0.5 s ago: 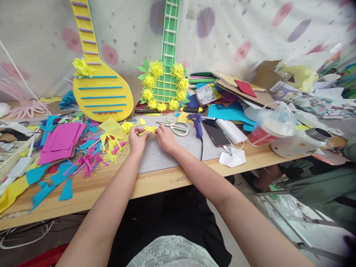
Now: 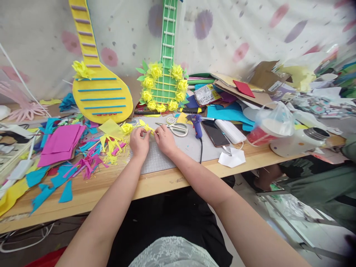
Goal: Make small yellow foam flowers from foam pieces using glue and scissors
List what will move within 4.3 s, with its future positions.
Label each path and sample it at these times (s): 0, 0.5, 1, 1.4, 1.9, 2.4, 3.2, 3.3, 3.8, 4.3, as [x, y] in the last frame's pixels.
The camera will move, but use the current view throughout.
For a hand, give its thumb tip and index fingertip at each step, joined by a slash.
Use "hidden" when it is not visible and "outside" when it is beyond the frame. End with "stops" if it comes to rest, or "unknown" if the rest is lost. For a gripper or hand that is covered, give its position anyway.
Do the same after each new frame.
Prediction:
yellow foam flower cutout: [148, 128] [147, 127] [148, 126] [147, 127] [147, 129] [147, 135] [150, 134] [150, 131] [147, 130] [133, 125]
left hand: [149, 131]/[145, 134] [150, 132]/[151, 132] [148, 130]/[148, 135] [147, 130]/[147, 133] [137, 126]/[138, 132] [142, 131]/[142, 129] [142, 131]/[142, 130] [139, 128]/[137, 126] [149, 132]/[142, 131] [132, 128]/[129, 129]

